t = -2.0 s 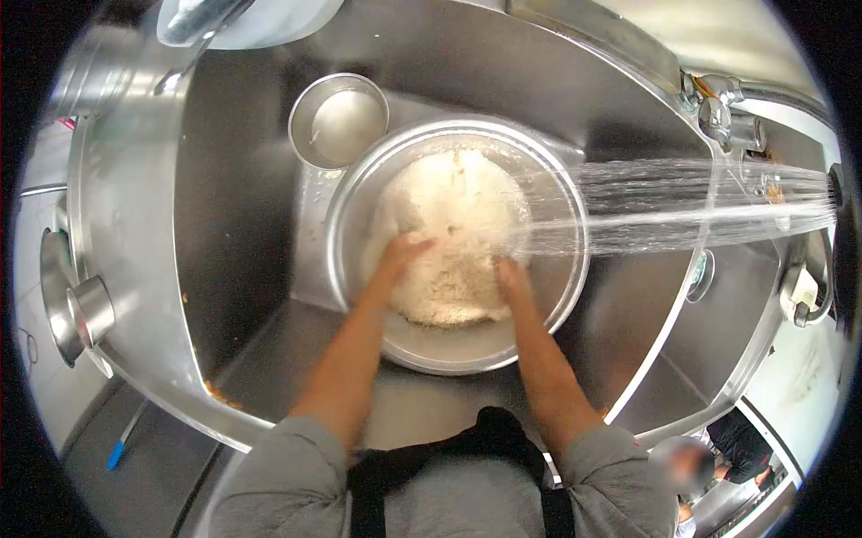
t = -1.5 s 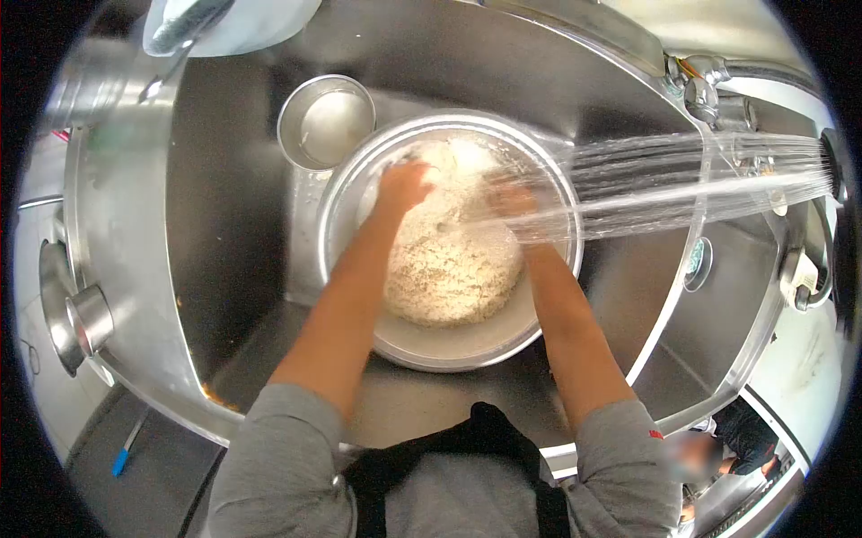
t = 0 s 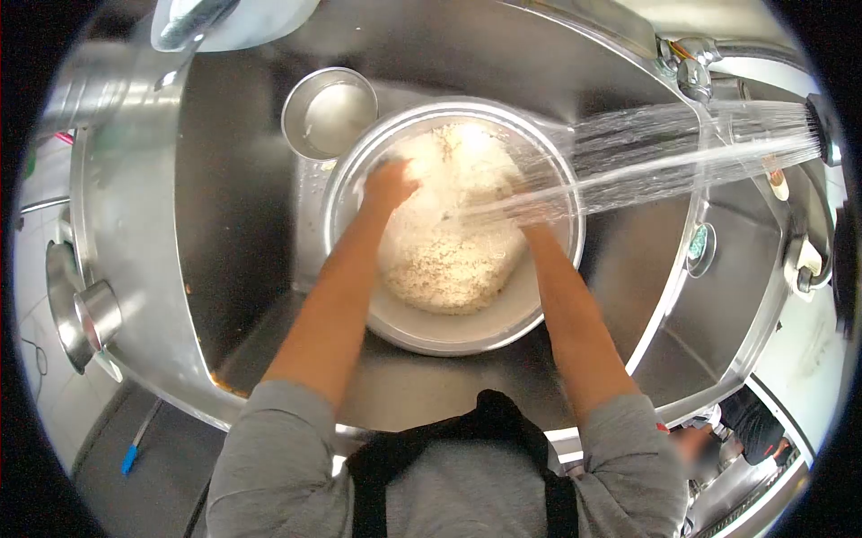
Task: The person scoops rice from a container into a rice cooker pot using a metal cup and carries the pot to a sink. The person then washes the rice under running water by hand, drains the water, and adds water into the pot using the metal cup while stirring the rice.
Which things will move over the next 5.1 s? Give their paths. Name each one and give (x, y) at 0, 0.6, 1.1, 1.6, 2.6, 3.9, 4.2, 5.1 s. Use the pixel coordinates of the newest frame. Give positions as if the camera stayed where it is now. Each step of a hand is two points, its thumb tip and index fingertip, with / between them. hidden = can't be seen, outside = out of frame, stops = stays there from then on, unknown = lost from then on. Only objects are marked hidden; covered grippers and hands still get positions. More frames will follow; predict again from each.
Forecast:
left hand: (423, 186)/(411, 165) (465, 185)/(455, 176) (441, 248)/(428, 243) (426, 182)/(413, 165) (439, 244)/(435, 222) (444, 260)/(445, 250) (447, 147)/(452, 141) (468, 167)/(465, 157)
right hand: (506, 189)/(497, 185) (475, 184)/(477, 177) (475, 240)/(470, 243) (495, 195)/(497, 189) (455, 196)/(467, 166) (490, 174)/(479, 169) (478, 165)/(479, 153) (482, 161)/(475, 153)

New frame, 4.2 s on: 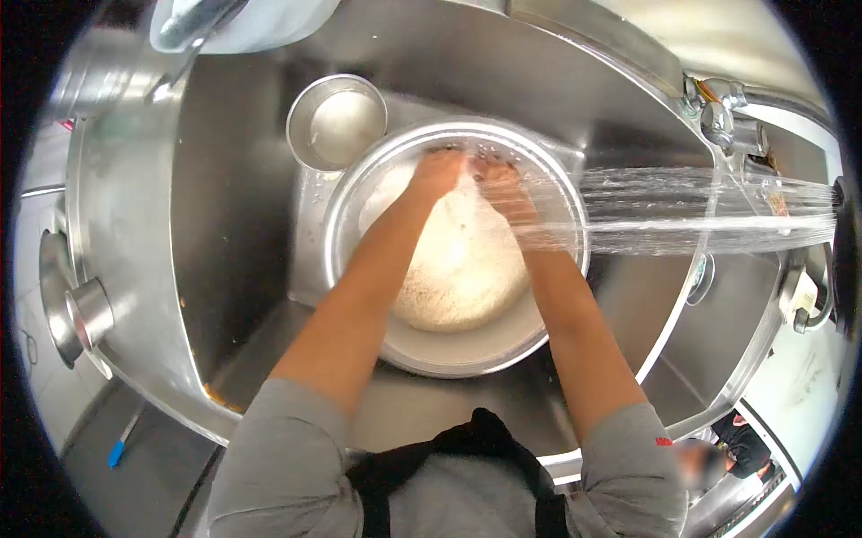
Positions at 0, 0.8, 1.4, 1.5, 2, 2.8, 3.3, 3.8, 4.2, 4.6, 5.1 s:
left hand: (456, 167)/(461, 160) (476, 188)/(473, 178) (457, 265)/(452, 258) (471, 243)/(468, 237) (420, 219)/(407, 198) (465, 220)/(459, 197) (462, 234)/(449, 217) (510, 171)/(523, 171) (555, 226)/(562, 216) (538, 207)/(537, 186) (576, 226)/(584, 182)
right hand: (486, 186)/(487, 174) (489, 182)/(483, 173) (479, 249)/(468, 249) (483, 231)/(470, 230) (496, 223)/(498, 212) (488, 219)/(487, 204) (474, 221)/(478, 214) (538, 190)/(515, 171) (553, 184)/(521, 162) (578, 189)/(568, 183) (650, 213)/(641, 199)

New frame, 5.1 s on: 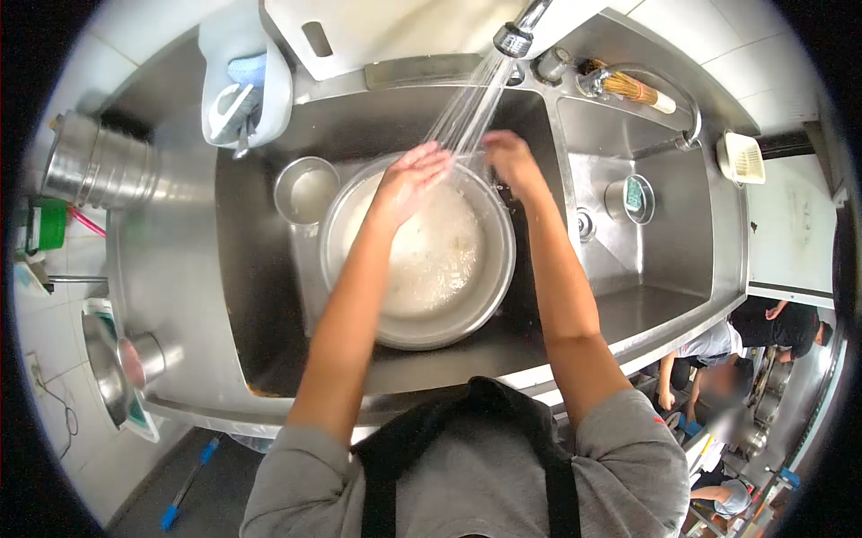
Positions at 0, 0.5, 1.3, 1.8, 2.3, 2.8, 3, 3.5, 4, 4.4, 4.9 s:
large metal rice cooker pot: (418, 250) (413, 251) (390, 269) (385, 267) (395, 260) (403, 254) (404, 252) (407, 248) (407, 243) (409, 242) (420, 241)
white rice: (416, 249) (416, 249) (387, 268) (415, 256) stops
left hand: (429, 170)/(432, 151) (347, 284)/(325, 280) (335, 329)/(327, 326) (332, 323)/(325, 317) (341, 294)/(331, 286) (363, 279)/(351, 269) (362, 275)/(352, 264) (367, 263)/(356, 250) (374, 249)/(362, 237) (381, 243)/(368, 231) (384, 239)/(369, 227)
right hand: (483, 147)/(483, 145) (517, 67)/(491, 80) (428, 248)/(426, 243) (482, 264)/(491, 248) (489, 279)/(499, 265) (490, 282)/(501, 273) (492, 282)/(502, 274) (494, 278)/(501, 271) stops

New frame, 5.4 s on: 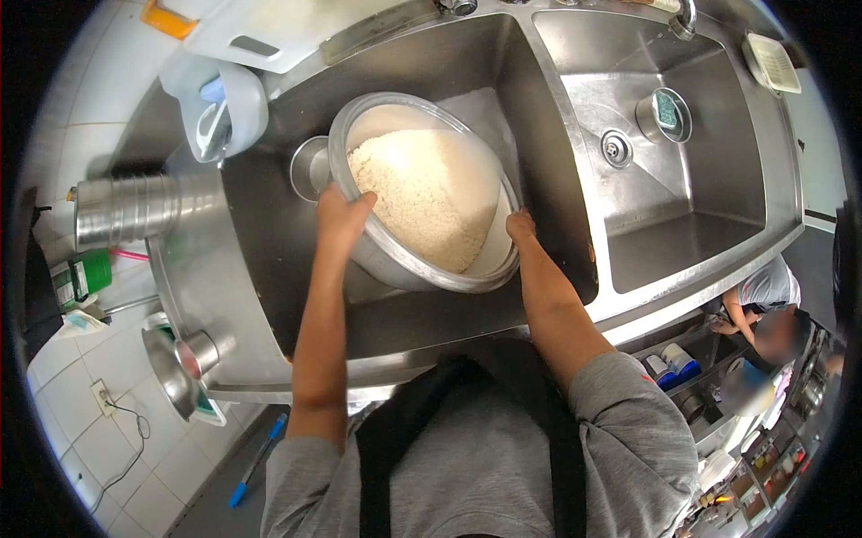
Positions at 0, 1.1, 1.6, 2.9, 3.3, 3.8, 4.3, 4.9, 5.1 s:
large metal rice cooker pot: (424, 192) (441, 197) stops
white rice: (423, 198) (423, 198) (423, 198) (441, 185) (435, 185) (435, 190) (440, 193) (431, 192) (439, 193)
left hand: (369, 196)/(359, 186) (407, 260)/(399, 253) (412, 160)/(416, 159) (348, 206)/(337, 189) (425, 168)/(422, 152) (404, 167)/(401, 160) (436, 169)/(427, 156) (434, 167)/(427, 161) (417, 188)/(404, 176)
right hand: (515, 213)/(523, 207) (447, 17)/outside outside/(456, 10) (432, 188)/(431, 166) (466, 158)/(464, 142) (446, 147)/(446, 131) (447, 159)/(448, 152) (445, 147)/(433, 159) (477, 158)/(483, 150)

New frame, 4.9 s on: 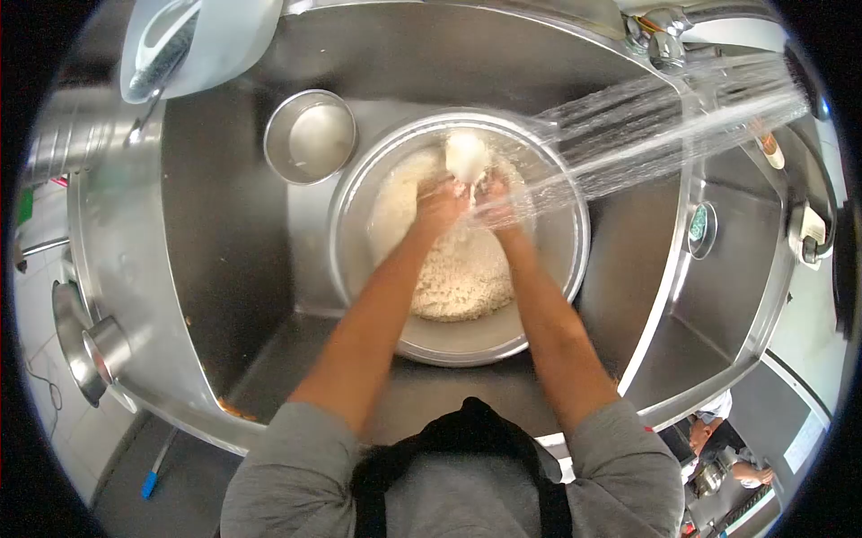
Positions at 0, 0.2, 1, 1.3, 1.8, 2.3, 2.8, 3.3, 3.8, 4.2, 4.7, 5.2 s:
left hand: (464, 197)/(456, 183) (430, 211)/(416, 187) (451, 255)/(429, 235) (470, 203)/(452, 183) (420, 240)/(408, 252) (426, 212)/(420, 196) (432, 189)/(436, 171) (446, 235)/(454, 217) (440, 224)/(439, 210) (421, 232)/(399, 217) (451, 180)/(445, 174) (456, 207)/(448, 198)
right hand: (485, 176)/(466, 185) (513, 200)/(522, 193) (472, 251)/(469, 254) (483, 202)/(482, 197) (471, 254)/(450, 265) (456, 226)/(464, 200) (446, 236)/(442, 214) (467, 236)/(470, 215) (442, 180)/(435, 176) (504, 230)/(506, 227) (485, 177)/(479, 168) (469, 201)/(467, 193)

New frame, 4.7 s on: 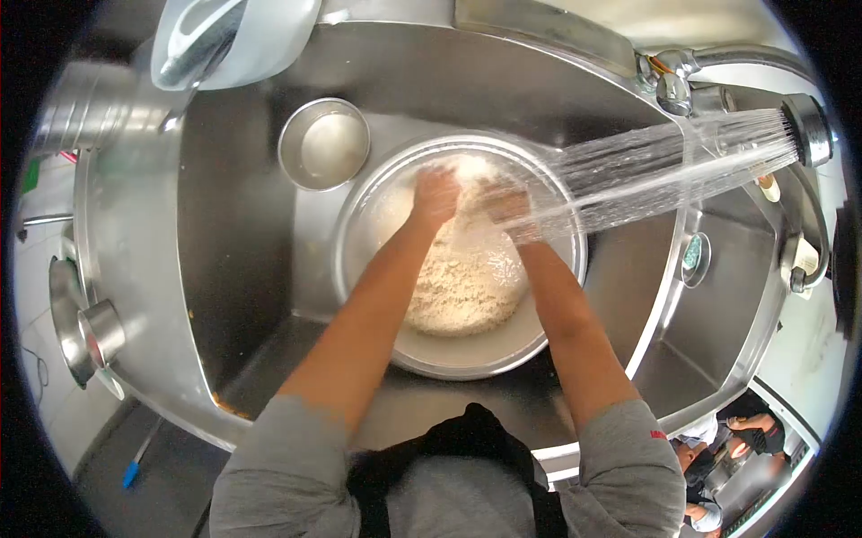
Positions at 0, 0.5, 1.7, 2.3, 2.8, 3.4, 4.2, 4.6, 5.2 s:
white rice: (455, 247) (455, 249) (455, 247) (455, 243) (454, 243) (453, 247) (455, 250) (456, 246) (461, 274)
left hand: (457, 199)/(451, 193) (459, 226)/(452, 216) (407, 260)/(390, 263) (438, 271)/(433, 243) (452, 265)/(455, 252) (440, 218)/(445, 197) (466, 221)/(464, 222) (418, 257)/(415, 246) (512, 225)/(474, 195)
right hand: (489, 199)/(484, 189) (473, 221)/(471, 213) (470, 292)/(488, 284) (486, 189)/(467, 186) (507, 189)/(491, 183) (486, 218)/(492, 202) (471, 241)/(473, 223) (482, 282)/(486, 258) (508, 175)/(479, 164)

